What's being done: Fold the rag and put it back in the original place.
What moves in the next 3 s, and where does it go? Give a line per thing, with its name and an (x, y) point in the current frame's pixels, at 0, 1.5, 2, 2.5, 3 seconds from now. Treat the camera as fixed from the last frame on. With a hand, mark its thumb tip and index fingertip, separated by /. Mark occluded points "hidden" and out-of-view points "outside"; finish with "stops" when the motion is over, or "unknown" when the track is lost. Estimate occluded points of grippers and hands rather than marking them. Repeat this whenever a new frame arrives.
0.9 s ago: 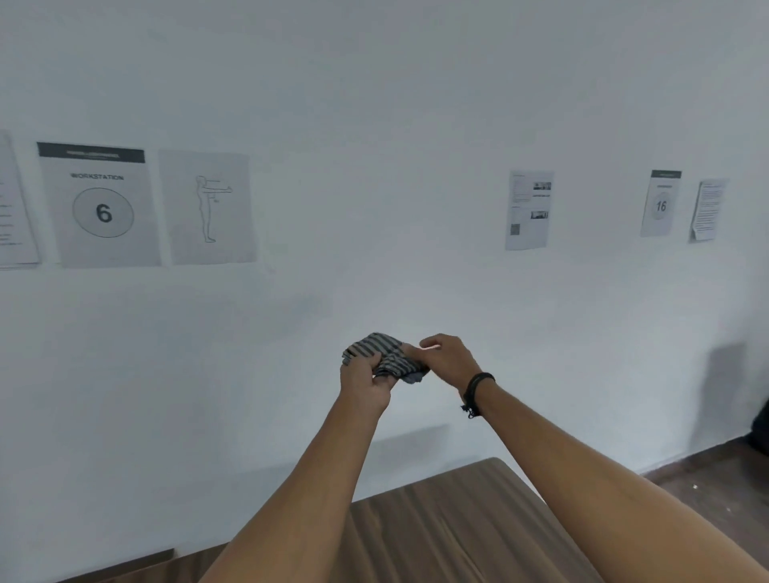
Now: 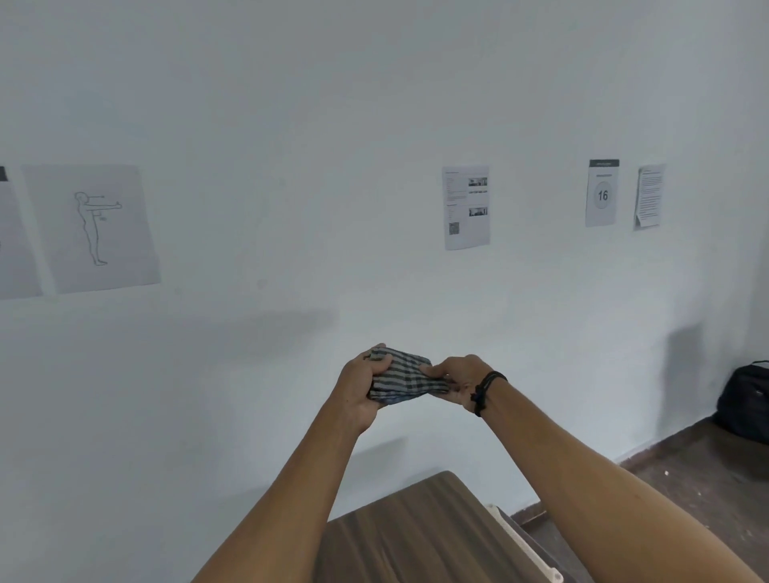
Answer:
striped gray and blue rag: (402, 376) (508, 431) (493, 486) (489, 515) (489, 526)
left hand: (394, 364)/(394, 350) (498, 432)/(485, 419) (476, 484)/(486, 478) (470, 513)/(468, 519) (465, 521)/(461, 529)
right hand: (422, 378)/(428, 372) (518, 412)/(519, 412) (498, 474)/(498, 473) (496, 504)/(492, 500) (501, 511)/(491, 508)

